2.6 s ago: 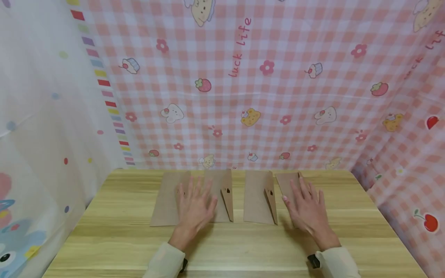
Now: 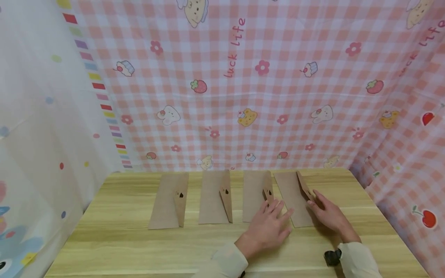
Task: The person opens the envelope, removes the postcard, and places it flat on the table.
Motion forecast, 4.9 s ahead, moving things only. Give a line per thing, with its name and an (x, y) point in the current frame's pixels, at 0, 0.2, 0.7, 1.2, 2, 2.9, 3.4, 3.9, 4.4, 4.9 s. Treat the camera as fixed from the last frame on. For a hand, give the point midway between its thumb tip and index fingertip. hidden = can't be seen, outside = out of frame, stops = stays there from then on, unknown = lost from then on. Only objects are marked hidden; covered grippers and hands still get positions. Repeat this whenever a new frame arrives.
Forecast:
left hand: (289, 215) (292, 218) (300, 223) (304, 226) unknown
right hand: (306, 193) (306, 194) (305, 195) (306, 196) (305, 196) (307, 195) (309, 194) (312, 192) (314, 192) (318, 193)

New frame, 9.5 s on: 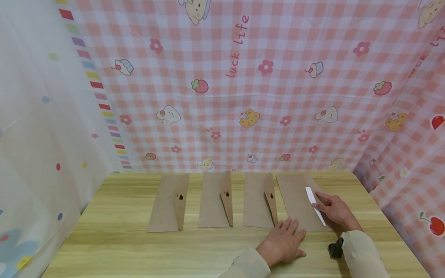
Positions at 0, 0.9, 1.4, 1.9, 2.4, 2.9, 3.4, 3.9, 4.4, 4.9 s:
right hand: (309, 195) (311, 194) (314, 193) (312, 193) (311, 194) (313, 194) (311, 193) (315, 192) stops

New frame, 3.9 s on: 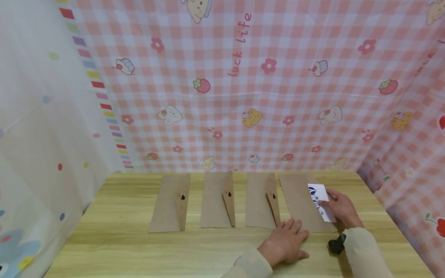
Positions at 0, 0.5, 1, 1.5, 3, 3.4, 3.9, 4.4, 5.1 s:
white postcard with blue print: (319, 202) (320, 202) (320, 202) (321, 201) (322, 199) (323, 199) (323, 199) (325, 199) (329, 198)
right hand: (318, 192) (320, 192) (320, 192) (322, 192) (325, 189) (327, 189) (327, 188) (328, 188) (332, 188)

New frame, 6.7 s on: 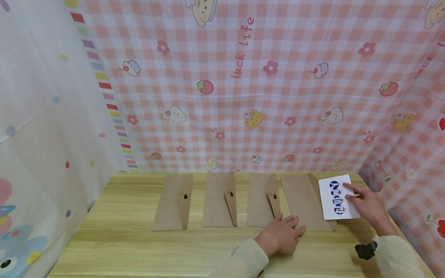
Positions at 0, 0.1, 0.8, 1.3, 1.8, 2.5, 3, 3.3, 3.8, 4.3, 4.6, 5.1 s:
white postcard with blue print: (338, 198) (339, 198) (341, 199) (343, 202) (346, 205) (347, 211) (346, 221) (345, 225) (343, 235) (340, 245) (338, 252) (335, 255)
right hand: (339, 187) (340, 187) (342, 188) (344, 190) (345, 193) (347, 199) (346, 209) (345, 215) (342, 221) (338, 230) (335, 235) (333, 240)

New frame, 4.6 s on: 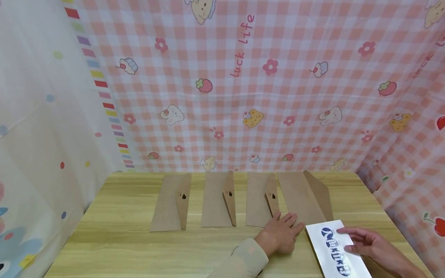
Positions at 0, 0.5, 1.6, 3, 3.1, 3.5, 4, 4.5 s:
white postcard with blue print: (337, 251) (334, 255) (329, 256) stops
right hand: (334, 235) (331, 239) (328, 242) (325, 241) stops

